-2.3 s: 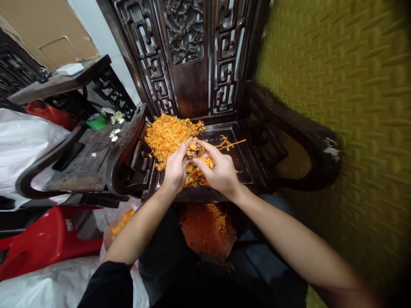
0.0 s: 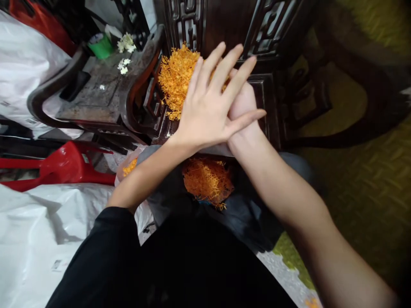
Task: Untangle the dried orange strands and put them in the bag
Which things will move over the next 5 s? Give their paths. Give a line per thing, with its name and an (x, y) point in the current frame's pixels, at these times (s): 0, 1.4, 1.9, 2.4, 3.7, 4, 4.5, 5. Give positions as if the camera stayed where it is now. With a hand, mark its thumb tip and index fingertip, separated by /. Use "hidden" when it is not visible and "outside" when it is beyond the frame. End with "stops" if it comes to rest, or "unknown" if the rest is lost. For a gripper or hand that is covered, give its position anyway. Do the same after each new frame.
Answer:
branching orange sprig: hidden (212, 123) (230, 102) (275, 27) (304, 14) (240, 52) (217, 84) (214, 80)
tangled orange sprig: (204, 126) (204, 126) (221, 115) (264, 61) (224, 112) stops
right hand: (238, 72)/(194, 70) (214, 133)/(217, 122) (244, 87)/(242, 87) outside outside outside (260, 34)/(250, 38) (249, 44)/(248, 54)

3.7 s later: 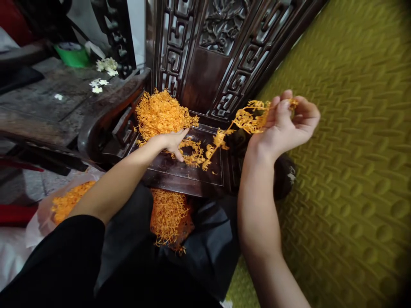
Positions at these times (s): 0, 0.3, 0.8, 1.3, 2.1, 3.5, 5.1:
branching orange sprig: (247, 120) (211, 125) (192, 141) (190, 137) (181, 152) (180, 148) (184, 158)
left hand: (182, 161)/(188, 129) (212, 128)/(208, 105) (195, 131)/(186, 140) (190, 130)/(182, 140) (196, 136)/(190, 147) (191, 124)/(188, 131) (191, 126)/(191, 133)
right hand: (286, 98)/(273, 90) (232, 107)/(236, 98) (225, 124)/(218, 119) (218, 124)/(216, 128) (197, 133)/(205, 120) (234, 119)/(225, 133) unknown

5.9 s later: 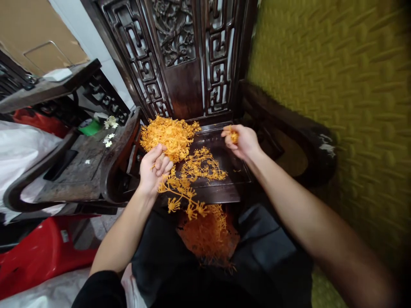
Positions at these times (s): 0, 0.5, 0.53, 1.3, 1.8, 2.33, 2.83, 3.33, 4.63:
branching orange sprig: (177, 181) (179, 178) (178, 177) (159, 157) (176, 170) (155, 151) (183, 160) (184, 160) (189, 160)
small clump of orange florets: (234, 136) hidden hidden hidden hidden hidden hidden (203, 155) (224, 141)
left hand: (162, 143)/(167, 148) (165, 145)/(169, 148) (164, 145)/(166, 148) (141, 136)/(144, 147) (170, 140)/(170, 155) (138, 132)/(143, 141) (185, 139)/(176, 144) (188, 151)/(186, 154) (188, 146)/(184, 154)
right hand: (227, 124)/(225, 127) (194, 143)/(196, 147) (196, 143)/(199, 149) (196, 150)/(202, 158) (179, 155)/(181, 165) (192, 164)/(193, 172) (186, 160)/(185, 162) (185, 156)/(194, 160) (203, 145)/(207, 116)

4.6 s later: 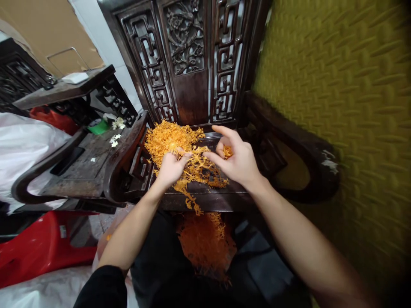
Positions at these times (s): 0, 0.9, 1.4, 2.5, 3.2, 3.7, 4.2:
branching orange sprig: (191, 167) (183, 172) (196, 176) (194, 180) (186, 180) (188, 166) (194, 166)
small clump of orange florets: (227, 151) (238, 128) hidden (214, 163) (269, 126) hidden hidden
left hand: (191, 153)/(187, 161) (181, 157)/(174, 163) (197, 176)/(193, 179) (196, 177)/(189, 180) (189, 169)/(187, 173) (185, 146)/(182, 151) (195, 156)/(188, 147)
right hand: (206, 154)/(212, 127) (241, 125)/(243, 130) (201, 156)/(199, 151) (209, 140)/(211, 154) (268, 108)/(266, 124) (189, 169)/(191, 164) (199, 152)/(206, 162)

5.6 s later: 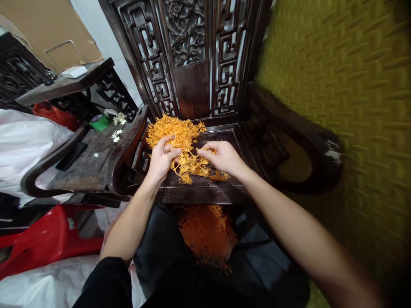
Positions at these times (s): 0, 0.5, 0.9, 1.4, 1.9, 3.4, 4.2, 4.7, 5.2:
branching orange sprig: (185, 162) (182, 156) (184, 153) (176, 150) (157, 143) (136, 131) (194, 144) (192, 151) (180, 143)
small clump of orange florets: hidden (225, 146) (220, 151) (230, 147) (235, 149) (220, 148) (223, 149) (216, 148) hidden
left hand: (183, 151)/(174, 138) (173, 146)/(167, 135) (175, 145)/(168, 134) (169, 144)/(162, 134) (149, 137)/(138, 130) (139, 130)/(130, 129) (188, 147)/(179, 134) (188, 156)/(180, 133) (168, 146)/(164, 128)
right hand: (200, 148)/(203, 151) (221, 138)/(222, 138) (207, 138)/(204, 143) (221, 132)/(220, 138) (226, 138)/(221, 135) (206, 147)/(209, 153) (205, 145)/(206, 152) (203, 152)/(210, 153) (225, 147)/(225, 144)

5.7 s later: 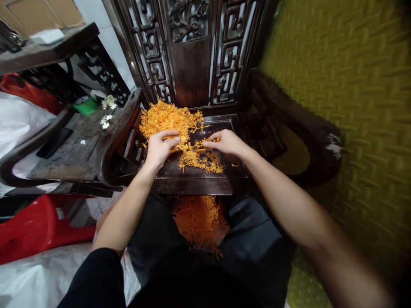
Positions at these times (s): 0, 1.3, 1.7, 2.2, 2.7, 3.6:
branching orange sprig: (186, 145) (193, 132) (193, 136) (180, 134) (173, 134) (188, 139)
left hand: (181, 138)/(178, 133) (188, 138)/(184, 132) (189, 146)/(186, 135) (174, 135)/(171, 127) (169, 133)/(162, 125) (192, 143)/(178, 139)
right hand: (202, 147)/(205, 146) (189, 137)/(187, 139) (203, 121)/(205, 126) (199, 138)/(198, 131) (197, 138)/(200, 121) (193, 138)/(194, 139)

